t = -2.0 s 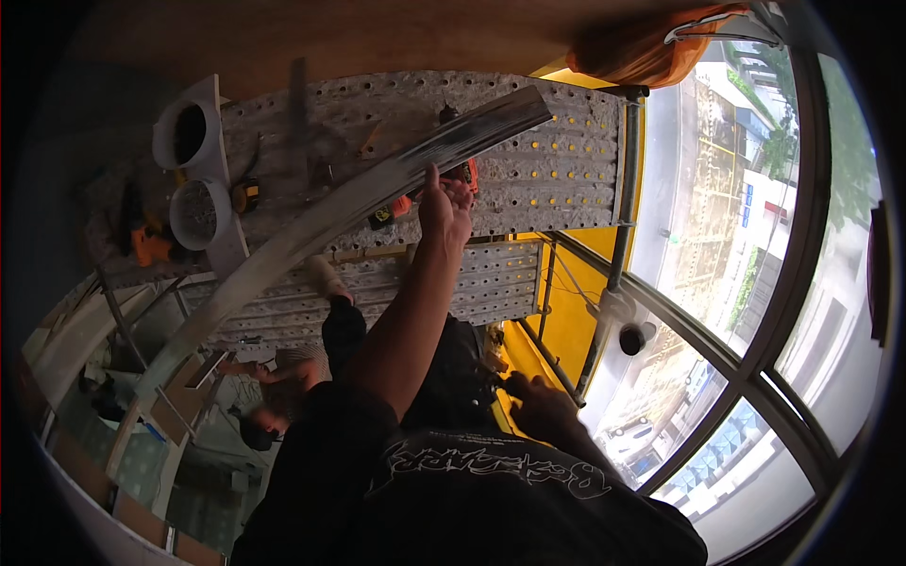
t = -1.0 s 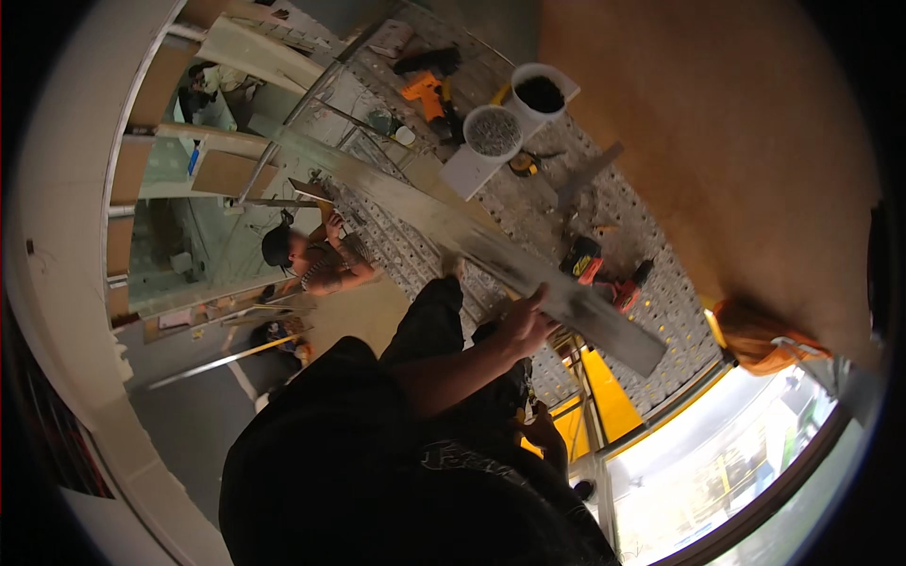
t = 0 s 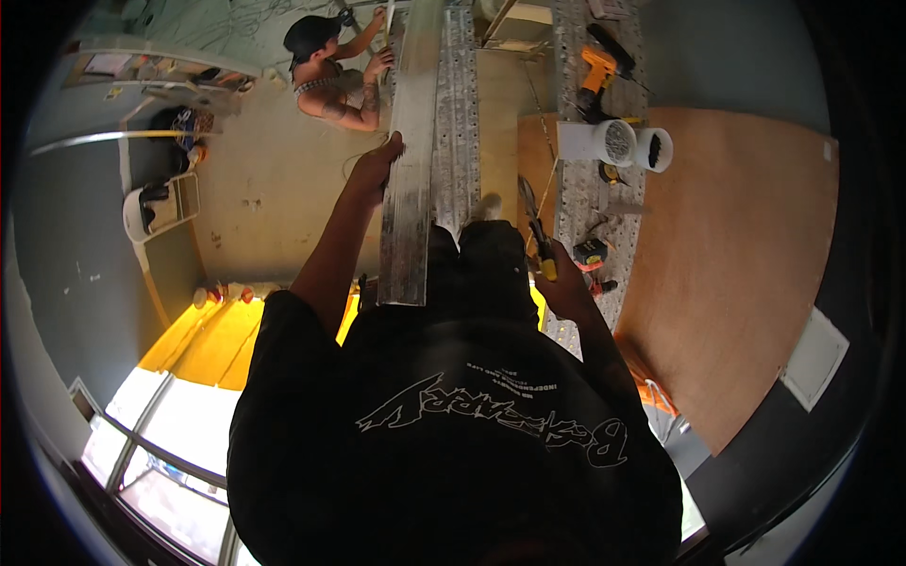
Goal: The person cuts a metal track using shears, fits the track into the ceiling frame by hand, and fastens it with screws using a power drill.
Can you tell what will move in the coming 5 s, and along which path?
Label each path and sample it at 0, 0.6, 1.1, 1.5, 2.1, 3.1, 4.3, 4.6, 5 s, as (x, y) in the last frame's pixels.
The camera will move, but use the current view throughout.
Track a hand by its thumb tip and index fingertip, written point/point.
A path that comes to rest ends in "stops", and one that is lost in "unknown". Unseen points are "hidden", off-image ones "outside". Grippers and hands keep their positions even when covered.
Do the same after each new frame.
long silver metal track: (412, 134) (402, 137) (377, 157) (375, 151) (370, 151) (374, 145) (372, 147) (372, 149) (375, 141)
yellow-handled metal shears: (538, 233) (431, 160) (461, 163) (439, 197) (425, 191) (425, 186) (424, 184) (424, 186) (436, 197)
left hand: (396, 132)/(411, 143) (408, 203)/(373, 171) (383, 231)/(344, 194) (376, 228)/(343, 192) (369, 229)/(342, 196) (369, 221)/(343, 196) (372, 224)/(341, 192) (371, 226)/(339, 191) (372, 214)/(349, 185)
right hand: (534, 267)/(542, 233) (409, 153)/(414, 155) (466, 185)/(450, 163) (465, 208)/(433, 188) (452, 202)/(417, 181) (459, 196)/(419, 178) (456, 194)/(418, 174) (447, 194)/(426, 180) (468, 204)/(426, 187)

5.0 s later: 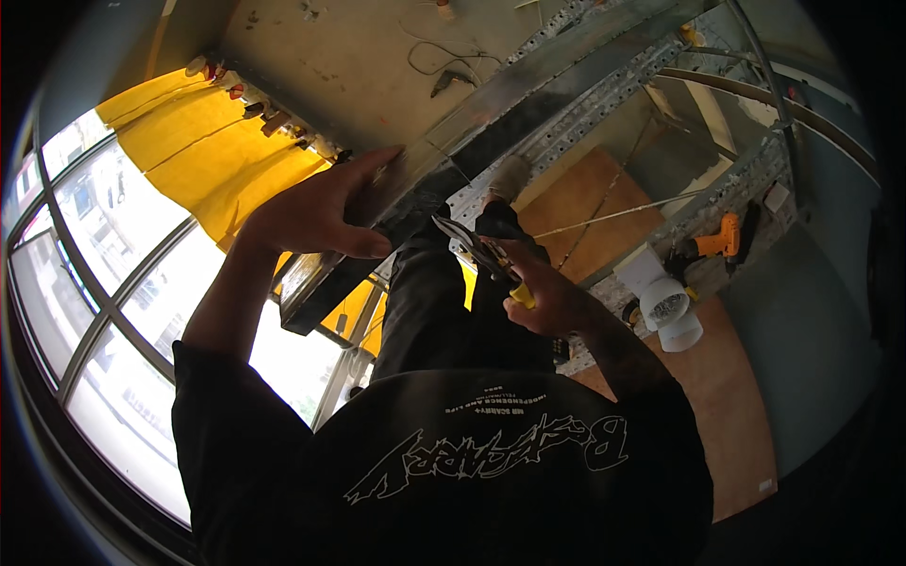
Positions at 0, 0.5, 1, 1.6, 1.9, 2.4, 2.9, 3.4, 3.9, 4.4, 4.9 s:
long silver metal track: (481, 130) (484, 133) (483, 137) (499, 136) (510, 139) (500, 148) (484, 152) (514, 128) (504, 141) (495, 151) (505, 140)
yellow-handled metal shears: (484, 258) (477, 251) (487, 268) (476, 274) (480, 281) (475, 290) (479, 292) (456, 317) (457, 308) (458, 322) (451, 318)
left hand: (389, 251)/(392, 146) (395, 256)/(390, 144) (398, 261)/(401, 143) (394, 284)/(401, 158) (401, 280)/(403, 181) (409, 285)/(408, 184) (391, 238)/(416, 168) (393, 232)/(417, 174) (420, 221)/(429, 172) (418, 223)/(436, 173) (435, 234)/(430, 168)
right hand: (509, 299)/(484, 236) (490, 291)/(483, 252) (511, 311)/(487, 248) (484, 304)/(482, 271) (495, 324)/(478, 269) (496, 333)/(473, 272) (489, 326)/(474, 282) (479, 347)/(455, 288) (473, 343)/(457, 294) (477, 357)/(454, 302) (465, 354)/(459, 314)

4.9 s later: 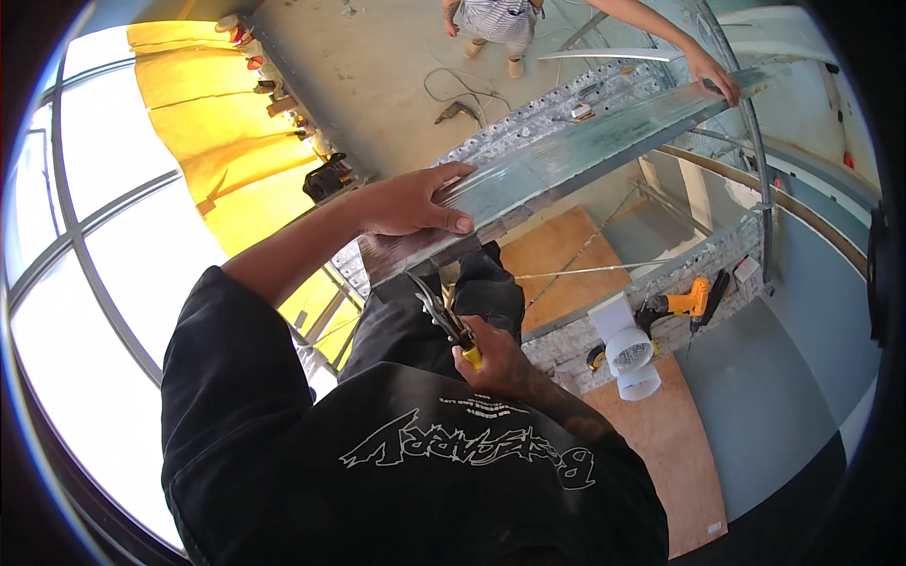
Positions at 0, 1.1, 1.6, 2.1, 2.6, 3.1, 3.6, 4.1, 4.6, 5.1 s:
long silver metal track: (552, 163) (558, 157) (558, 163) (556, 164) (565, 158) (555, 161) (551, 148) (543, 150) (530, 151) (528, 156)
yellow-handled metal shears: (449, 320) (421, 323) (486, 319) (515, 275) (508, 276) (488, 291) (472, 288) (456, 291) (453, 301) (423, 309)
left hand: (477, 225)/(471, 172) (467, 222)/(454, 173) (460, 219)/(456, 183) (433, 236)/(432, 214) (440, 240)/(424, 191) (444, 220)/(439, 187) (441, 208)/(424, 164) (451, 202)/(443, 178) (443, 204)/(438, 174) (454, 200)/(451, 186)
right hand: (457, 358)/(457, 318) (435, 363)/(437, 322) (497, 361)/(489, 307) (519, 310)/(525, 257) (517, 324)/(520, 280) (506, 328)/(505, 271) (477, 338)/(481, 292) (464, 322)/(466, 264) (466, 349)/(470, 295) (436, 339)/(433, 277)

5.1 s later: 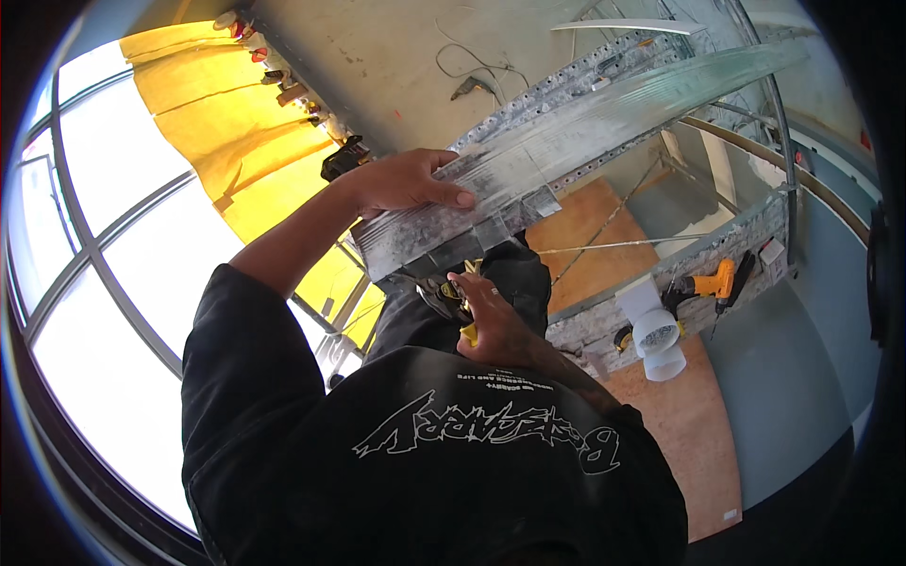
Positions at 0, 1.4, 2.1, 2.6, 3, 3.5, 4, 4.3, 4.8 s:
yellow-handled metal shears: (450, 304) (439, 301) (539, 265) (535, 256) (524, 254) (521, 251) (517, 243) stops
left hand: (477, 198)/(473, 178) (471, 190)/(452, 148) (456, 212)/(455, 174) (451, 224)/(449, 188) (439, 221)/(436, 188) (435, 217)/(433, 178) (429, 219)/(425, 178) stops
right hand: (464, 333)/(458, 272) (457, 338)/(460, 285) (543, 307)/(549, 257) (542, 296)/(540, 246) (534, 297)/(525, 258) (526, 294)/(518, 268) (523, 286)/(512, 258) stops

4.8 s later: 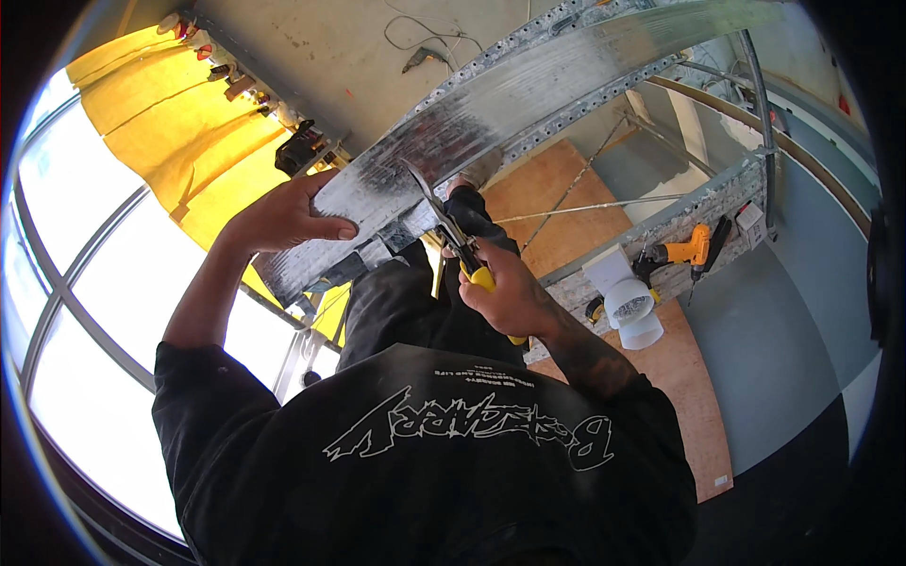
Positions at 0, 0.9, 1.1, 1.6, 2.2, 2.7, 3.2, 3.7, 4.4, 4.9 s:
long silver metal track: (474, 116) (470, 120) (468, 119) (456, 105) (342, 86) (348, 69) (372, 83) (361, 122) (367, 129) (367, 131)
yellow-handled metal shears: (456, 236) (456, 229) (457, 229) (460, 220) (422, 179) (423, 152) (413, 143) (445, 70) (406, 63) (395, 75)
left hand: (356, 231)/(355, 178) (354, 233)/(342, 175) (354, 231)/(343, 172) (336, 262)/(292, 219) (285, 187)/(294, 162) (302, 138)/(333, 129) (298, 170)/(309, 158) (317, 190)/(329, 169) (323, 191)/(334, 175) (327, 186)/(339, 170)
right hand: (465, 278)/(454, 251) (463, 273)/(447, 240) (465, 272)/(449, 241) (460, 260)/(440, 230) (413, 224)/(398, 191) (418, 197)/(404, 167) (445, 182)/(404, 163) (482, 68)/(454, 95) (431, 50)/(427, 55) (418, 68)/(407, 68)

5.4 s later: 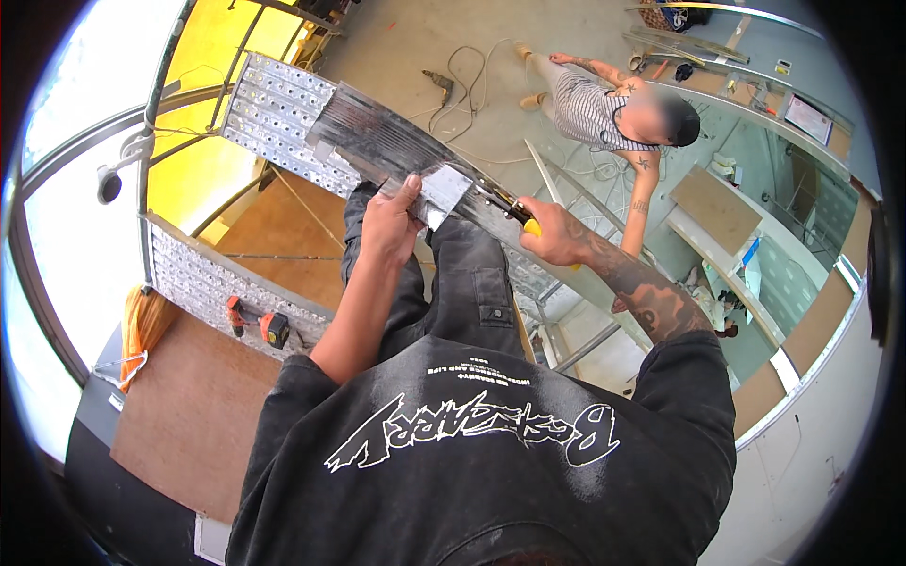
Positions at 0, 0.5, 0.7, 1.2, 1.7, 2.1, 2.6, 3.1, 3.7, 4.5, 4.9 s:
long silver metal track: (478, 207) (478, 206) (476, 206) (477, 204) (473, 199) (470, 198) (464, 195) (463, 192) (463, 185) (459, 178) (456, 168)
yellow-handled metal shears: (514, 211) (511, 206) (510, 204) (499, 193) (488, 182) (481, 175) (476, 169) (470, 164) (466, 152) (456, 127) (450, 113)
right hand: (524, 232)/(521, 215) (513, 226)/(511, 205) (513, 224)/(511, 204) (507, 219)/(506, 198) (498, 207)/(497, 189) (487, 201)/(487, 179) (483, 191)/(486, 175) (478, 186)/(478, 169) (470, 180)/(472, 164) (459, 156)/(463, 144) (458, 140)/(457, 122)

